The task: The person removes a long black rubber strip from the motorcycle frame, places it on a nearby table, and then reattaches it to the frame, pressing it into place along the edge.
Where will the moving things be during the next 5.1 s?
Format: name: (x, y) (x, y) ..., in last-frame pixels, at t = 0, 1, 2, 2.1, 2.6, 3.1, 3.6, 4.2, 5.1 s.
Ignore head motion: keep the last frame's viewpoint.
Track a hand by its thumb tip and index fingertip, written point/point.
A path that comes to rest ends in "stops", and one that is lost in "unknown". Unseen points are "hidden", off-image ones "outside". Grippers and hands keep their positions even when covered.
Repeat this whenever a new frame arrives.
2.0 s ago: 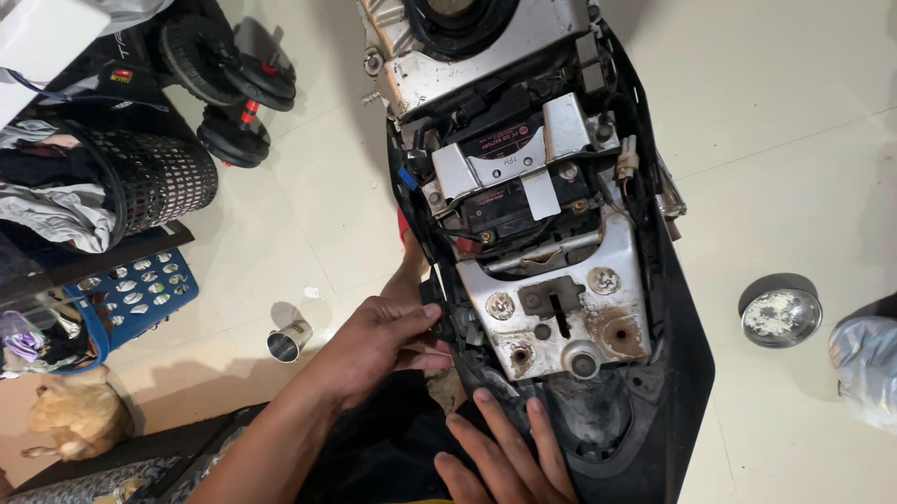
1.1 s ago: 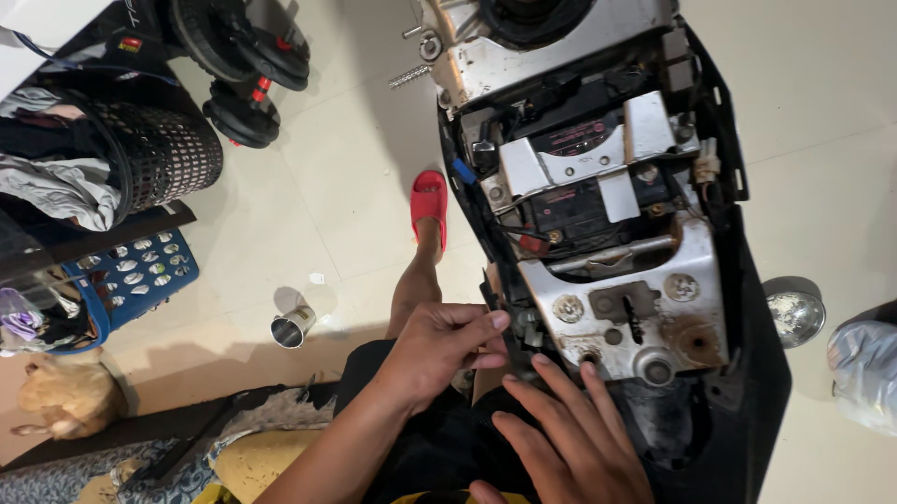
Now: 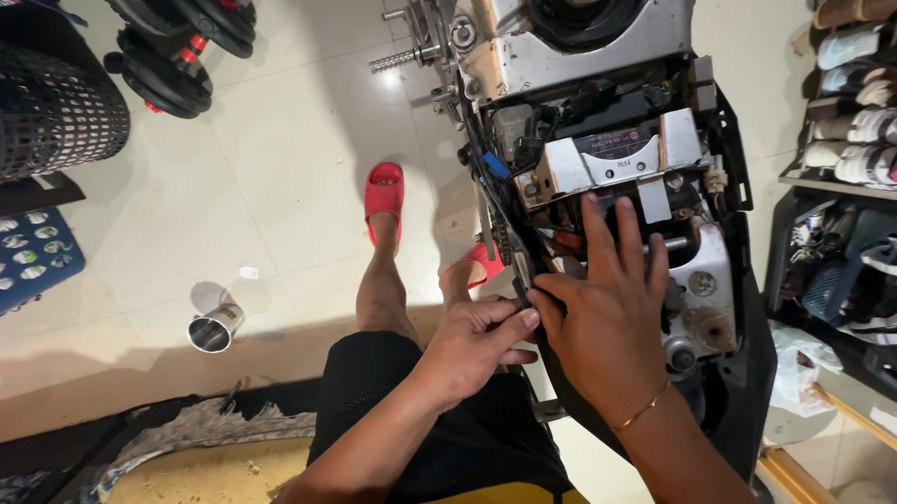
left hand: (534, 313)/(549, 317) (538, 314)/(534, 344) (514, 311)/(529, 329) (515, 310)/(526, 331) (509, 310)/(522, 328) (503, 314)/(519, 331) (506, 325)/(520, 342) (504, 323)/(523, 336) (511, 322)/(522, 341)
right hand: (539, 296)/(543, 285) (568, 325)/(551, 296) (551, 382)/(558, 342) (549, 386)/(557, 342) (556, 375)/(563, 347) (558, 387)/(561, 349) (553, 405)/(561, 367) (544, 407)/(556, 364) (553, 407)/(573, 350)

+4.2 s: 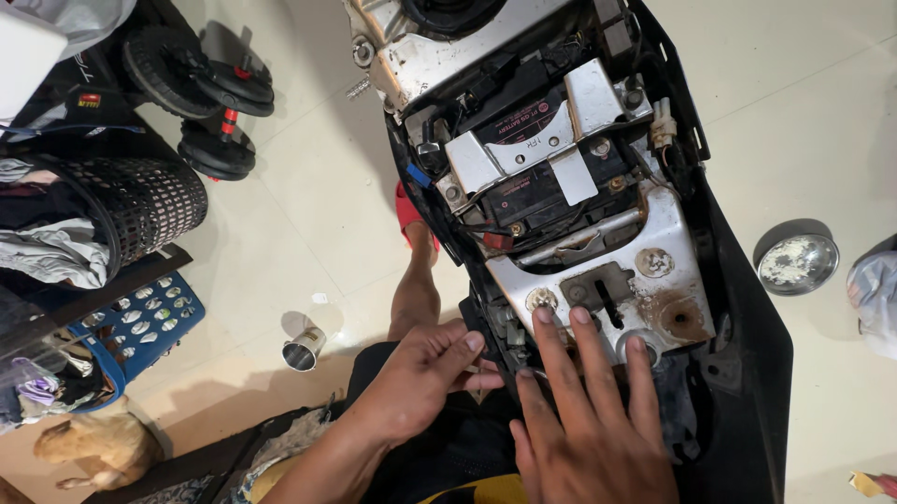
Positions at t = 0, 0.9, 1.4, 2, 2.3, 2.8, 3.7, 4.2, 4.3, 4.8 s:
left hand: (477, 339)/(504, 348) (482, 337)/(504, 354) (483, 321)/(493, 341) (481, 324)/(504, 321) (484, 326)/(504, 327) (477, 329)/(499, 319) (483, 331)/(506, 323) stops
right hand: (517, 430)/(530, 380) (512, 435)/(533, 367) (515, 447)/(534, 373) (521, 447)/(542, 372) (522, 452)/(540, 374) (529, 450)/(548, 370) (482, 322)/(474, 305) (472, 318)/(471, 307) (472, 317)/(471, 306) (498, 319)/(478, 302)

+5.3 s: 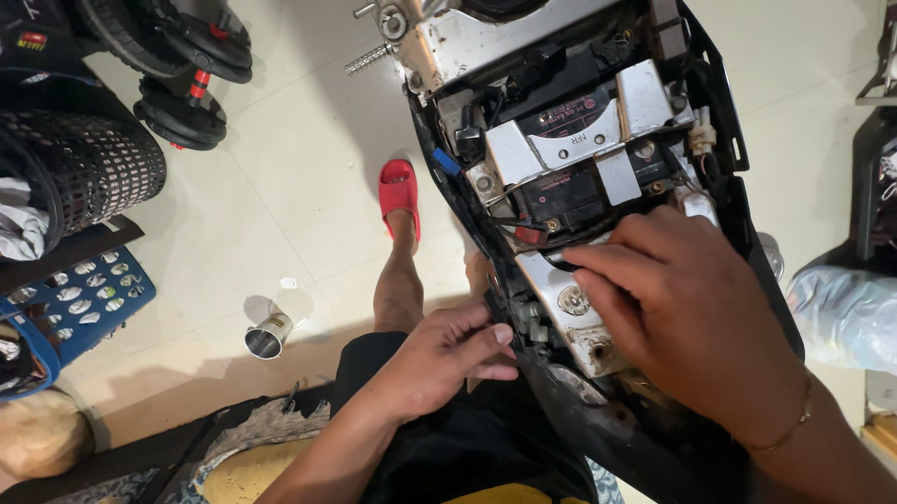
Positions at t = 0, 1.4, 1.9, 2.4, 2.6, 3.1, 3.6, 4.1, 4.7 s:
black plastic motorcycle tail fairing: (530, 367) (508, 384) (525, 366) stops
left hand: (501, 326)/(521, 334) (477, 331)/(489, 323) (498, 320)/(511, 312) (499, 314)/(514, 305) (502, 313)/(516, 305) (503, 313)/(516, 301) (500, 307)/(513, 295) (490, 311)/(501, 319) (486, 305)/(493, 308)
right hand: (581, 281)/(574, 257) (676, 354)/(657, 305) (652, 350)/(640, 299) (655, 348)/(641, 293) (659, 349)/(645, 294) (657, 349)/(642, 295) (687, 378)/(679, 318) (644, 486)/(659, 428) (631, 460)/(643, 422)

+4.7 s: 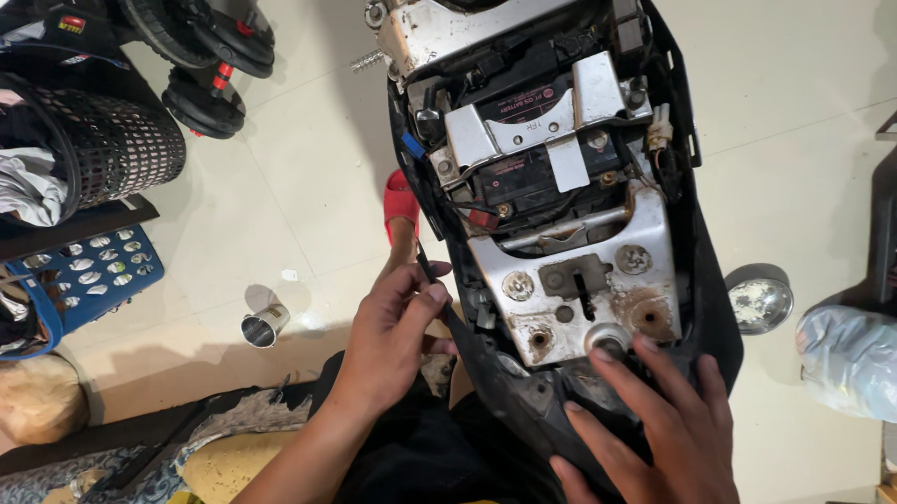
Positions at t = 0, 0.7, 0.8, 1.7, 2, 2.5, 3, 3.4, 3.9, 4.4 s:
black plastic motorcycle tail fairing: (469, 347) (475, 347) (476, 348) (475, 344) (477, 357) (462, 359) (476, 360) (473, 369) (487, 370) (488, 370)
left hand: (436, 285)/(447, 291) (445, 320)/(465, 322) (449, 340)/(466, 328) (454, 335)/(453, 334) (464, 336)/(457, 352) (445, 353)/(449, 361) (463, 335)/(458, 359) (466, 347)/(467, 384) (466, 345)/(470, 385) (461, 340)/(466, 377)
right hand: (559, 454)/(571, 414) (553, 451)/(570, 412) (554, 451)/(569, 412) (552, 454)/(569, 412) (567, 432)/(574, 416) (566, 430)/(566, 421) (557, 422)/(565, 415) (547, 426)/(555, 398) (533, 429)/(537, 410) (536, 450)/(535, 422)

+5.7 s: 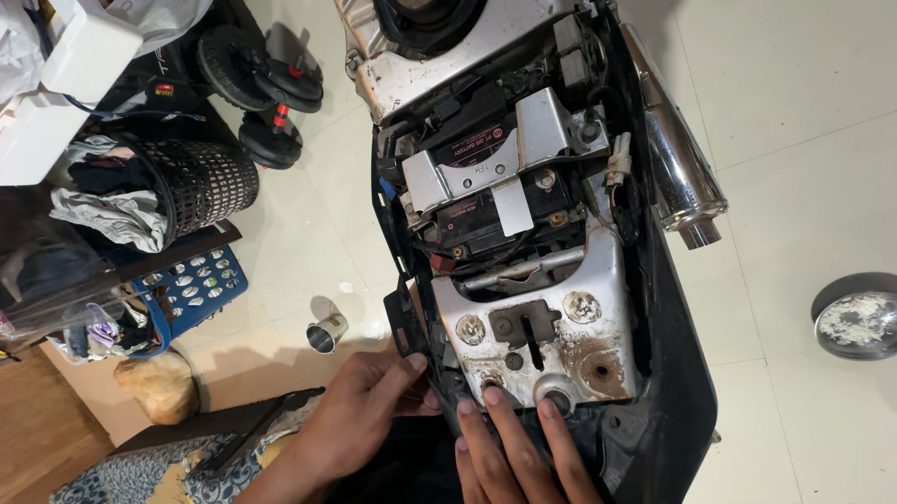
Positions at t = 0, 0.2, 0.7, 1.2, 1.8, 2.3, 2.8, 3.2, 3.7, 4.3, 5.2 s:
black plastic motorcycle tail fairing: (435, 386) (431, 385) (435, 384) (441, 383) (454, 388) (451, 386) (458, 373) (446, 359) (440, 350) (438, 333) (434, 331)
left hand: (415, 355)/(434, 392) (411, 360)/(432, 391) (417, 361)/(433, 399) (430, 355)/(442, 393) (439, 348)/(447, 377) (439, 344)/(446, 299) (429, 306)/(451, 341) (430, 313)/(452, 349) (439, 310)/(453, 345) (437, 305)/(437, 323) (441, 294)/(445, 326)
right hand: (465, 466)/(469, 443) (466, 464)/(467, 448) (465, 467)/(468, 449) (466, 466)/(473, 450) (477, 486)/(480, 450) outside/(478, 436) (456, 493)/(469, 396) (423, 383)/(434, 312) (410, 342)/(412, 302) (417, 319)/(414, 293) (411, 316)/(415, 291)

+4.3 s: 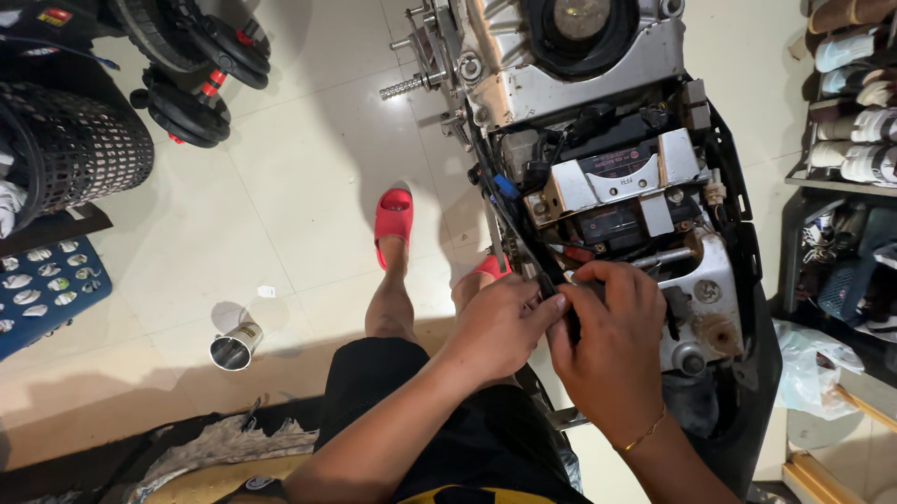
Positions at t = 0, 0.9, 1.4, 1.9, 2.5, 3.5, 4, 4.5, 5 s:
black plastic motorcycle tail fairing: (569, 325) (555, 324) (564, 337) (584, 363) (569, 359) (585, 355) (588, 338) (566, 321) (545, 298)
left hand: (559, 301)/(536, 319) (548, 292)/(541, 322) (542, 293)/(558, 299) (567, 347)/(547, 340) (544, 335)/(540, 339) (562, 330)/(543, 322) (579, 339)/(556, 269) (569, 335)/(554, 289) (548, 316)/(546, 286)
right hand: (558, 312)/(563, 289) (544, 310)/(555, 287) (558, 336)/(569, 300) (644, 418)/(653, 377) (618, 449)/(611, 415) (625, 431)/(632, 391) (595, 348)/(595, 305) (566, 305)/(578, 314) (545, 281)/(556, 291)

